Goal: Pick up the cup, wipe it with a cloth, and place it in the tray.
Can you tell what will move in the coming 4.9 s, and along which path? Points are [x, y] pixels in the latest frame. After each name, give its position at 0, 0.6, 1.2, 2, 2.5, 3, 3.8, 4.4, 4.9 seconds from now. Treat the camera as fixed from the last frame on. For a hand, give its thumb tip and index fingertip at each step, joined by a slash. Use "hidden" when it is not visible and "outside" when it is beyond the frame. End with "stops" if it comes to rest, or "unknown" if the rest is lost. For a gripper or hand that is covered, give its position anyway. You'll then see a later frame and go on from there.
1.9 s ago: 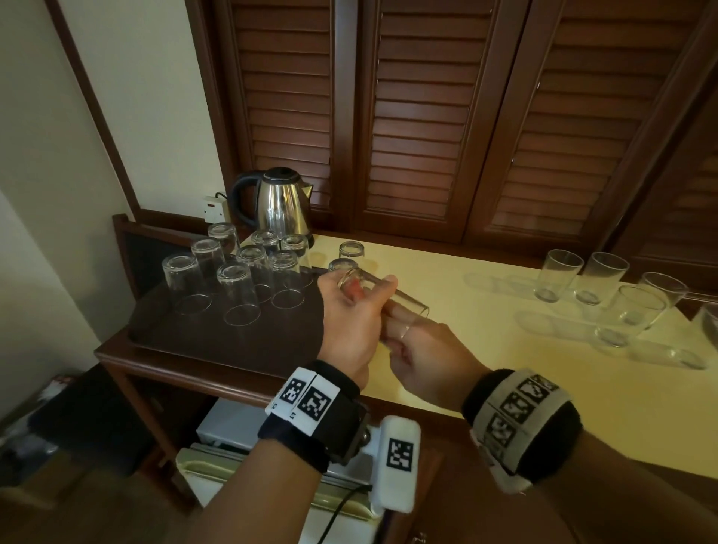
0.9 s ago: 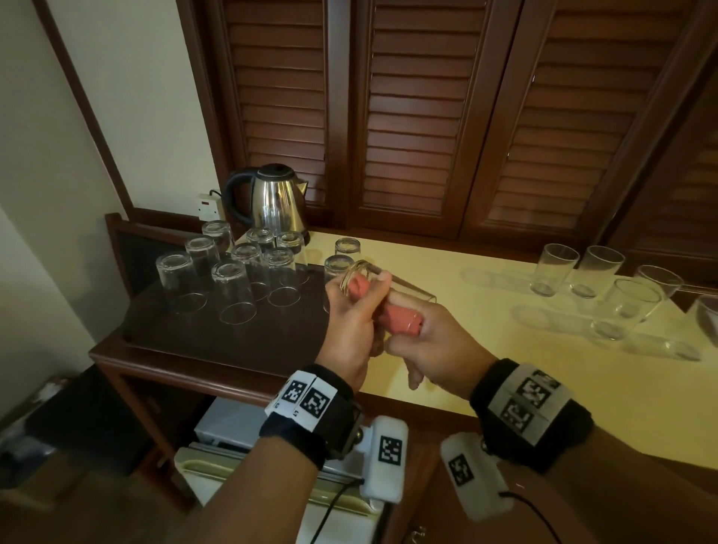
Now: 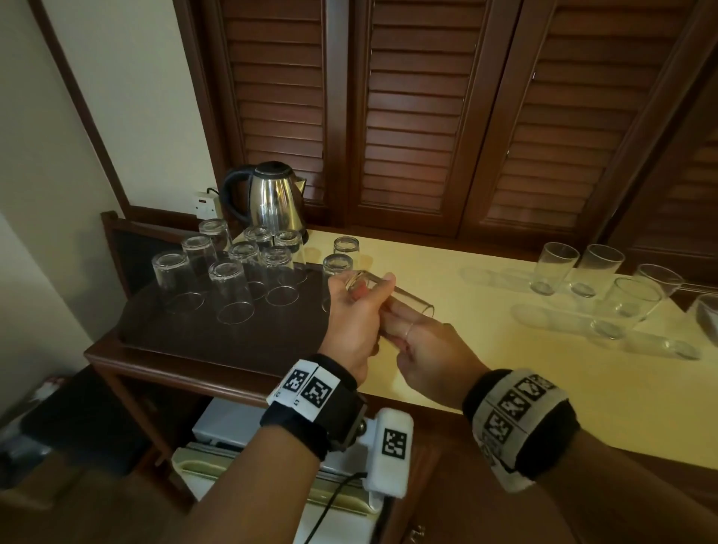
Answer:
clear drinking glass: [389, 302] [390, 302] [383, 299] [376, 310] [369, 304] hidden hidden [267, 297] [267, 297]
red cloth: [377, 304] [393, 317] [373, 305] [367, 316] [376, 321] hidden hidden hidden hidden
left hand: [387, 274]/[365, 270] [390, 283]/[368, 277] [384, 275]/[359, 274] [376, 294]/[357, 288] [372, 288]/[354, 284] unknown
right hand: [401, 347]/[356, 308] [385, 354]/[366, 295] [383, 347]/[351, 296] [382, 359]/[342, 319] [364, 348]/[357, 295] unknown

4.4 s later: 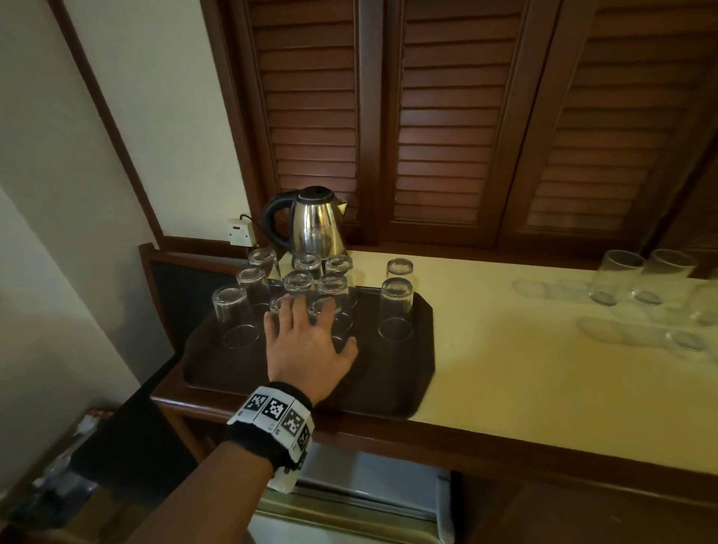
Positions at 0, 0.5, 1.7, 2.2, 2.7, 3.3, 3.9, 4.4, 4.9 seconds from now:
clear drinking glass: [698, 321] [698, 321] hidden [563, 371] [461, 359] [456, 327] [489, 315] [483, 303] [491, 305]
red cloth: hidden hidden hidden [588, 335] [493, 335] [506, 321] [538, 318] [542, 313] [551, 301]

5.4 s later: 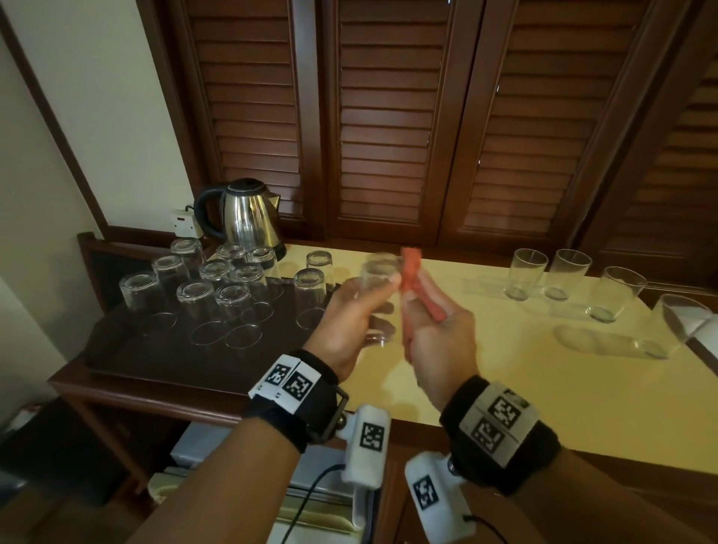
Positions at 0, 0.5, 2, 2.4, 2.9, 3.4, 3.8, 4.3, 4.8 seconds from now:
clear drinking glass: [379, 301] [376, 307] [371, 299] [349, 289] [370, 301] [373, 305] [359, 308] [357, 305] [354, 297]
red cloth: [414, 286] [410, 282] [403, 285] [382, 289] [399, 292] [405, 285] [388, 296] [387, 302] [387, 302]
left hand: [392, 274]/[393, 283] [382, 277]/[388, 287] [371, 269]/[381, 279] [364, 263]/[373, 272] [380, 272]/[384, 284] [377, 279]/[379, 293] [366, 272]/[378, 287] [363, 269]/[382, 284] [367, 265]/[380, 281]
right hand: [406, 294]/[412, 262] [402, 283]/[404, 253] [398, 282]/[404, 257] [380, 291]/[383, 258] [398, 288]/[401, 261] [396, 283]/[396, 260] [386, 302]/[390, 271] [383, 311]/[387, 281] [386, 302]/[389, 276]

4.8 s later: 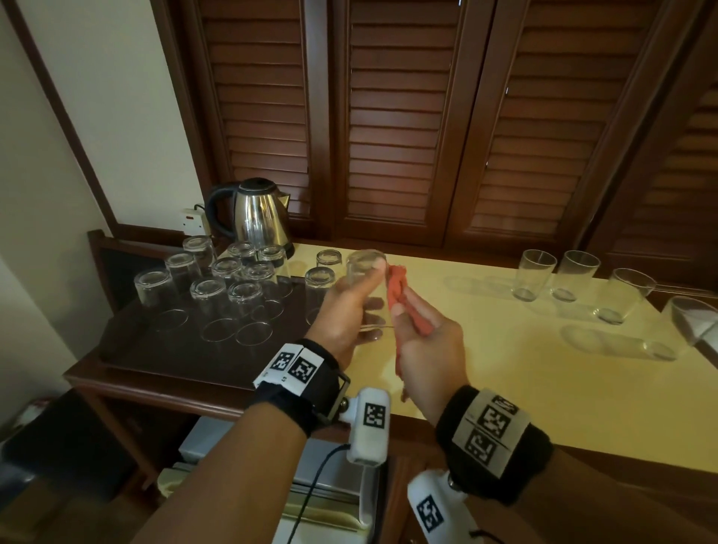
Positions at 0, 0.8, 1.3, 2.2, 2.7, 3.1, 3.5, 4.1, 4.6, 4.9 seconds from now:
clear drinking glass: [368, 295] [379, 298] [380, 300] [392, 316] [377, 303] [391, 305] [383, 306] [398, 323] [390, 317] [396, 321]
red cloth: [402, 301] [414, 296] [417, 299] [425, 308] [409, 300] [423, 293] [413, 304] [428, 304] [421, 303] [427, 296]
left hand: [382, 264]/[393, 280] [389, 267]/[398, 283] [400, 272]/[403, 282] [397, 285]/[405, 300] [390, 266]/[398, 286] [394, 279]/[395, 289] [379, 271]/[391, 289] [403, 291]/[406, 301] [394, 289]/[400, 300] [401, 294]/[398, 298]
right hand: [400, 300]/[403, 275] [414, 295]/[416, 268] [417, 299]/[420, 273] [420, 301]/[424, 276] [401, 305]/[408, 275] [417, 292]/[420, 266] [409, 302]/[413, 278] [425, 299]/[429, 279] [419, 300]/[423, 279] [422, 294]/[425, 275]

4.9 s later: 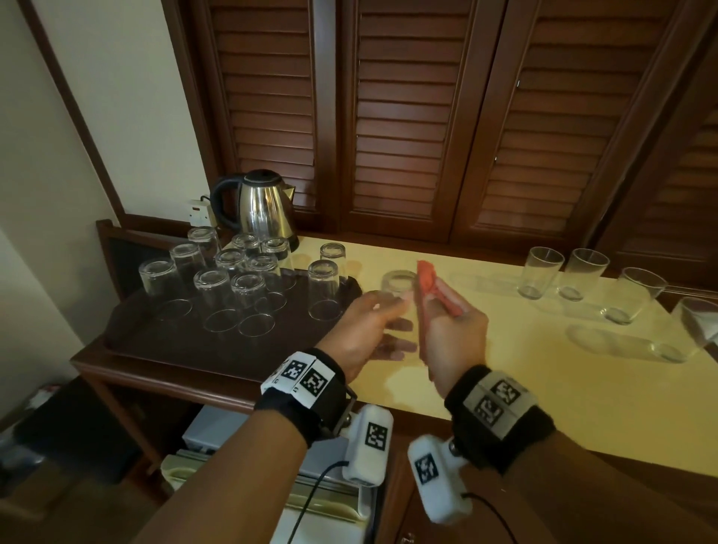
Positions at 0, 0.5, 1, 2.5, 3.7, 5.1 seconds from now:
clear drinking glass: [397, 315] [381, 312] [375, 310] [360, 305] [372, 295] [367, 305]
red cloth: [430, 290] [411, 294] [389, 283] [365, 279] [388, 269] [369, 281]
left hand: [404, 288]/[400, 293] [391, 280]/[392, 290] [399, 321]/[375, 295] [377, 315]/[361, 272] [389, 310]/[368, 266] [389, 316]/[366, 272]
right hand: [424, 288]/[428, 270] [407, 296]/[412, 272] [404, 289]/[381, 274] [389, 302]/[360, 284] [409, 289]/[383, 274] [393, 303]/[366, 290]

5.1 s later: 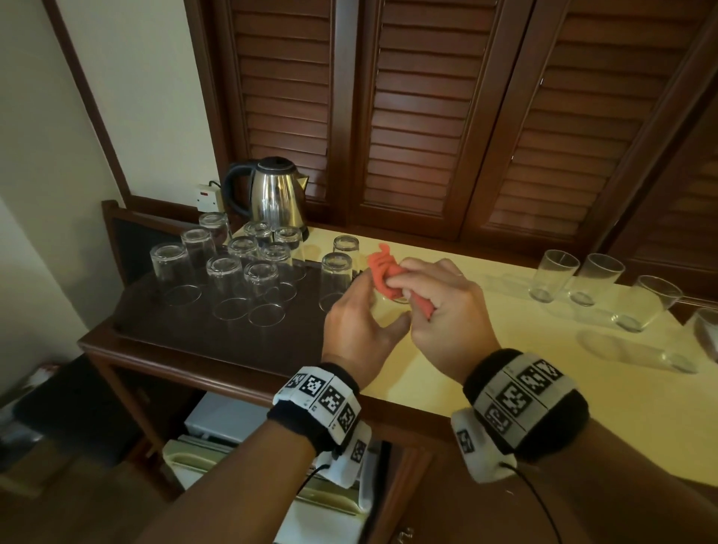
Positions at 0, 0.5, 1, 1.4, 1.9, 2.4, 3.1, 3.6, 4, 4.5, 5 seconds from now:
clear drinking glass: [386, 301] [384, 306] [353, 299] [367, 306] [378, 299] [384, 294] [375, 293] [378, 308] [380, 304] [379, 302] [380, 297]
red cloth: [392, 277] [391, 279] [385, 312] [366, 314] [383, 315] [391, 309] [378, 309] [383, 326] [382, 322] [372, 313] [383, 316]
left hand: [407, 313]/[387, 268] [404, 318]/[381, 266] [342, 268]/[353, 283] [365, 279]/[350, 285] [380, 273]/[359, 273] [383, 266]/[365, 265] [378, 276]/[352, 269] [372, 281]/[354, 280] [378, 273]/[351, 271] [377, 276]/[355, 273] [384, 277]/[361, 271]
right hand: [415, 301]/[388, 286] [414, 299]/[387, 283] [385, 319]/[377, 301] [379, 349]/[349, 290] [373, 351]/[362, 287] [384, 343]/[370, 281] [369, 345]/[352, 288] [383, 354]/[355, 298] [388, 348]/[353, 297] [390, 349]/[347, 320] [375, 350]/[354, 290]

